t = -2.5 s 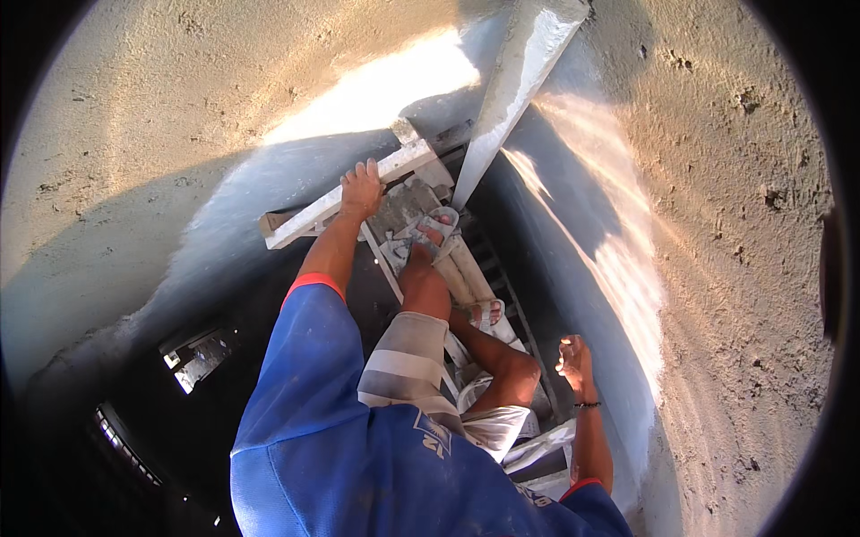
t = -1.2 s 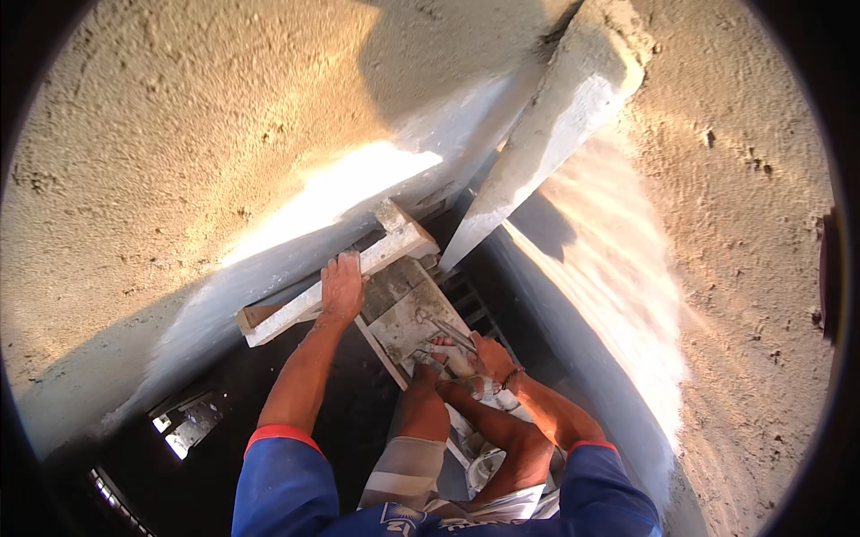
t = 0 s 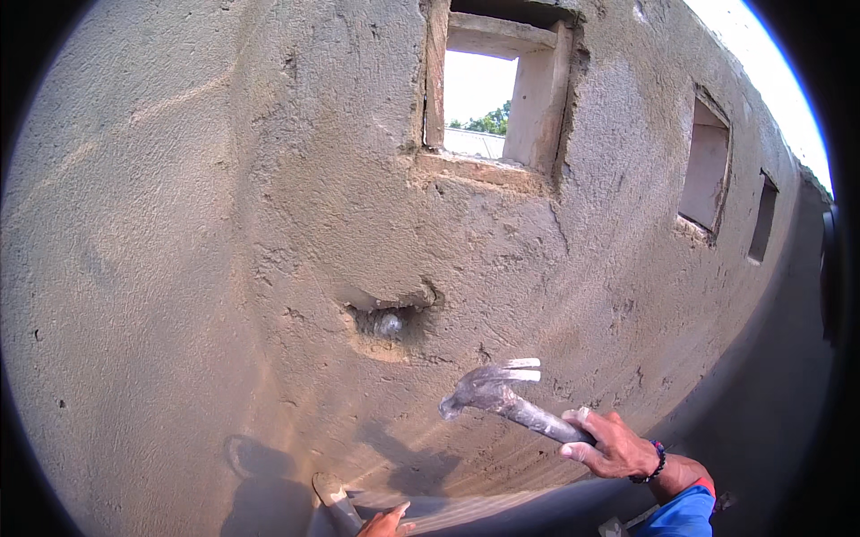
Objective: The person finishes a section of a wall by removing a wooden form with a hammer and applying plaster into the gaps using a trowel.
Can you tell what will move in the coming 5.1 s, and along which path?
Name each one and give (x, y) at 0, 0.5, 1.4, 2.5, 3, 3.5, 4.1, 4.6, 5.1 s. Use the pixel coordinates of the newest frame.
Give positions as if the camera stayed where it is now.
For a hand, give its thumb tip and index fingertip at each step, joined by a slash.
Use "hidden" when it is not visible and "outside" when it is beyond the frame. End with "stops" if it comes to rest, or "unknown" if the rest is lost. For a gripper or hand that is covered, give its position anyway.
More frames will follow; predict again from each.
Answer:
claw hammer: (524, 411) (634, 22) (607, 54) (608, 54) (663, 11) (605, 55) (646, 15) (600, 59) (630, 21)
left hand: (411, 528)/(407, 507) (456, 43)/outside (481, 43)/(481, 45) (483, 47)/(482, 49) (484, 50)/(481, 50) (481, 51)/(481, 51) (475, 56)/(476, 56) stops
right hand: (562, 455)/(563, 422) (689, 98)/(680, 65) (668, 113)/(662, 90) (672, 115)/(665, 94) (686, 84)/(680, 57) (666, 110)/(659, 84) (675, 89)/(668, 64) (660, 114)/(648, 91) (679, 88)/(666, 64)

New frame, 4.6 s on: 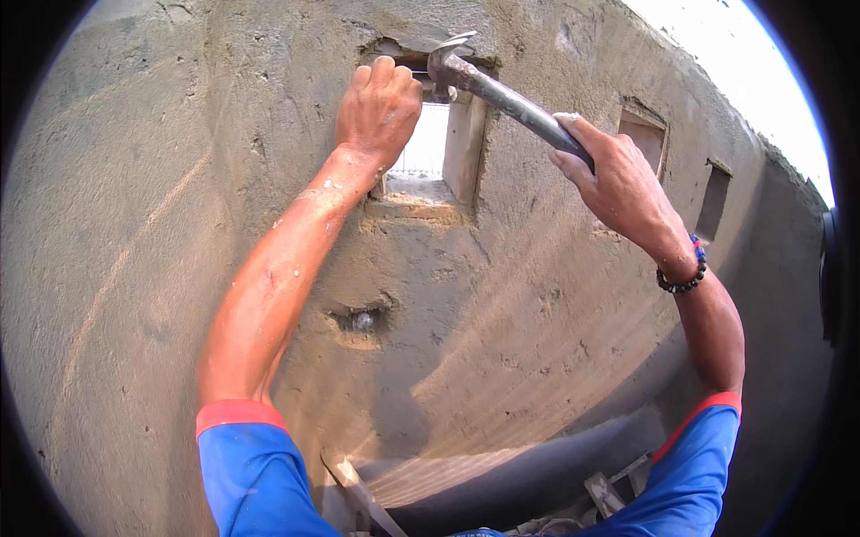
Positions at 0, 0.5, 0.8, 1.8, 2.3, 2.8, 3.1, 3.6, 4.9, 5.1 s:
claw hammer: (511, 103) (538, 68) (526, 78) (511, 107) (538, 99) (565, 112) (550, 106) (517, 89) (530, 56) (561, 51)
left hand: (406, 99)/(405, 99) (406, 102)/(405, 100) (407, 104)/(405, 104) (394, 114)/(399, 102) (430, 124)/(420, 121) (446, 82)/(430, 61) (447, 58)/(420, 46) (441, 54)/(416, 46) (427, 60)/(406, 54) (432, 65)/(410, 60)
right hand: (562, 151)/(558, 125) (577, 134)/(574, 103) (570, 143)/(568, 120) (555, 155)/(560, 142) (561, 166)/(558, 149) (594, 190)/(588, 167) (575, 178)/(572, 159) (549, 159)/(548, 126) (555, 139)/(553, 98) (541, 142)/(552, 107)

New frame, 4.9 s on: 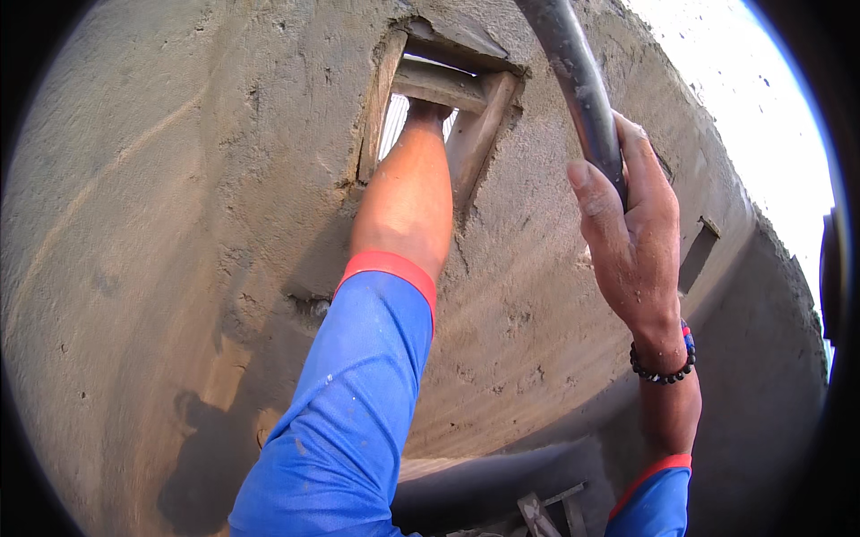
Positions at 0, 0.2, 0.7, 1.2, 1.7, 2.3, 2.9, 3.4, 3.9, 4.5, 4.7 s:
claw hammer: (575, 74) (605, 78) (517, 119) (520, 125) (502, 127) (672, 99) (655, 88) (668, 85) (612, 79) (549, 66) (512, 109)
short grey wooden form board: (439, 85) (443, 86) (431, 87) (431, 90) (415, 89) (424, 90) (427, 91) (429, 93) (430, 95) (432, 98) (425, 99)
left hand: (450, 54)/(429, 43) (454, 60)/(432, 49) (453, 59)/(433, 50) (458, 58)/(438, 49) (451, 64)/(433, 55) (440, 59)/(424, 51) (440, 62)/(423, 54) (439, 64)/(424, 58) (437, 67)/(423, 61) (436, 74)/(426, 70) (424, 73)/(423, 71)
right hand: (579, 164)/(584, 122) (561, 163)/(579, 130) (558, 181)/(575, 165) (565, 176)/(578, 171) (544, 195)/(559, 187) (638, 130)/(633, 114) (604, 124)/(621, 133) (607, 105)/(634, 118) (557, 135)/(575, 146) (544, 129)/(573, 146) (526, 163)/(549, 178)

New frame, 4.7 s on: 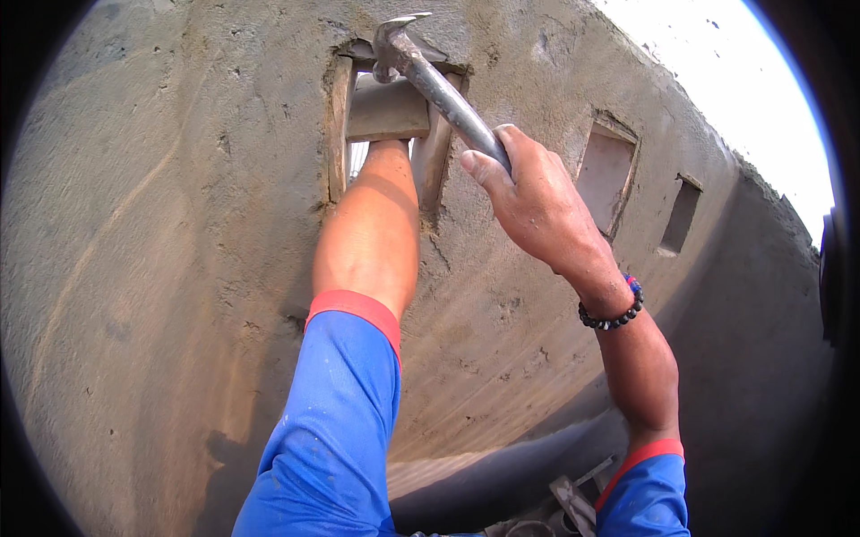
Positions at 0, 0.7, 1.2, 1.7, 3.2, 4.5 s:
claw hammer: (454, 110) (434, 94) (429, 128) (720, 178) (677, 293) (621, 330)
short grey wooden form board: (386, 111) (386, 110) (398, 128) hidden hidden hidden
left hand: (380, 87)/(380, 85) (356, 129)/(372, 109) (365, 140)/(376, 126) (353, 135)/(358, 107) (383, 125)/(385, 126) (417, 101)/(421, 123)
right hand: (475, 158)/(503, 167) (471, 158)/(494, 158) (462, 177)/(485, 184) (695, 247)/(675, 230) (665, 348)/(648, 336) (617, 391)/(609, 377)

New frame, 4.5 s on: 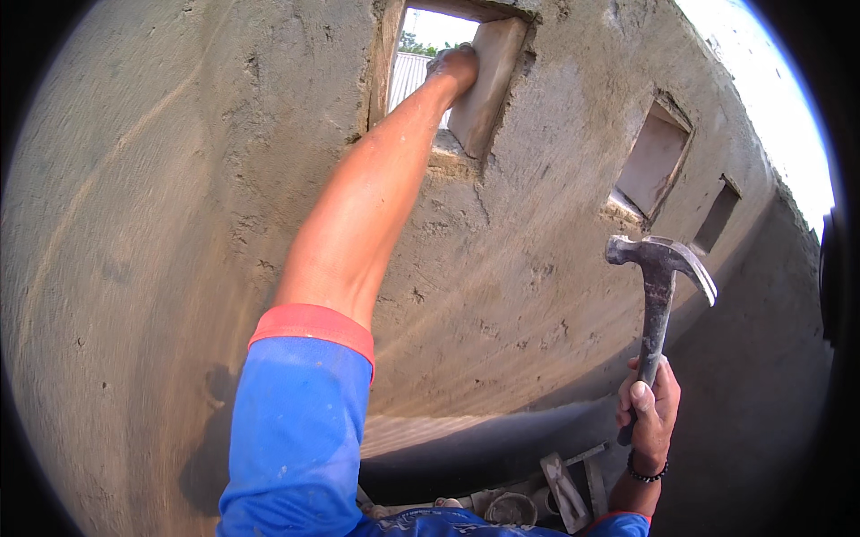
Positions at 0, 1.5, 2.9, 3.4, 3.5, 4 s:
claw hammer: (654, 320) (615, 318) (591, 315) (580, 316) stops
cement-stained rectangular wooden form board: (488, 87) (484, 88) (473, 81) (454, 76) (429, 87) (310, 355)
left hand: (467, 46)/(467, 69) (515, 72)/(471, 31) (488, 63)/(473, 47) (487, 59)/(453, 23) (441, 54)/(416, 20) (267, 379)/(310, 317)
right hand: (643, 382)/(633, 365) (612, 365)/(604, 359) (594, 362)/(584, 354) (581, 367)/(572, 356) (580, 365)/(571, 355) (573, 367)/(566, 351)

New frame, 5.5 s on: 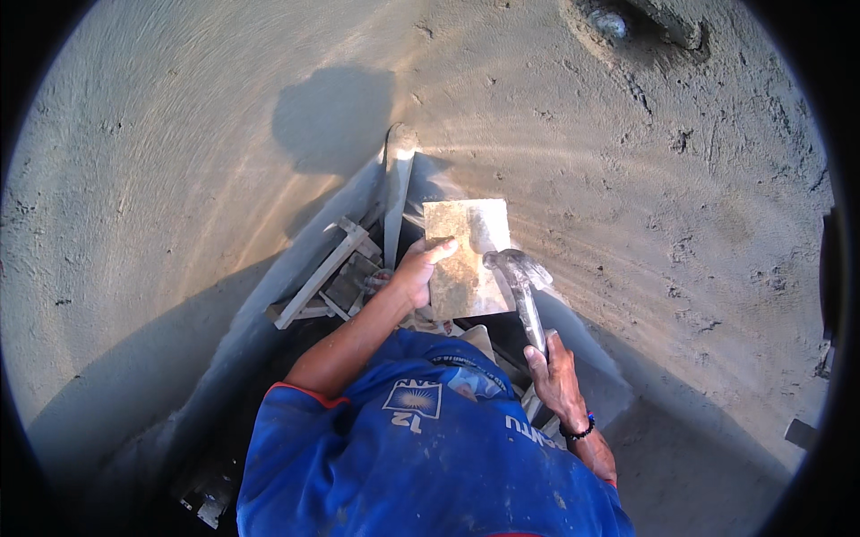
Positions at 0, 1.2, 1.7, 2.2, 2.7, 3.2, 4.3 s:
claw hammer: (527, 309) (534, 306) (567, 313) (601, 298) (526, 225) (462, 224) (428, 212)
cement-stained rectangular wooden form board: (468, 258) (472, 262) (477, 263) (454, 251) (473, 251) (439, 263) (412, 252)
left hand: (448, 244)/(462, 244) (459, 241)/(468, 238) (466, 247)/(470, 239) (427, 233)/(453, 238) (441, 228)/(475, 243) (427, 264)/(443, 241) (404, 253)/(386, 225)
right hand: (532, 352)/(540, 345) (538, 343)/(553, 336) (554, 353)/(567, 339) (551, 327)/(560, 322) (486, 271)/(487, 251) (456, 273)/(459, 252) (429, 258)/(438, 251)

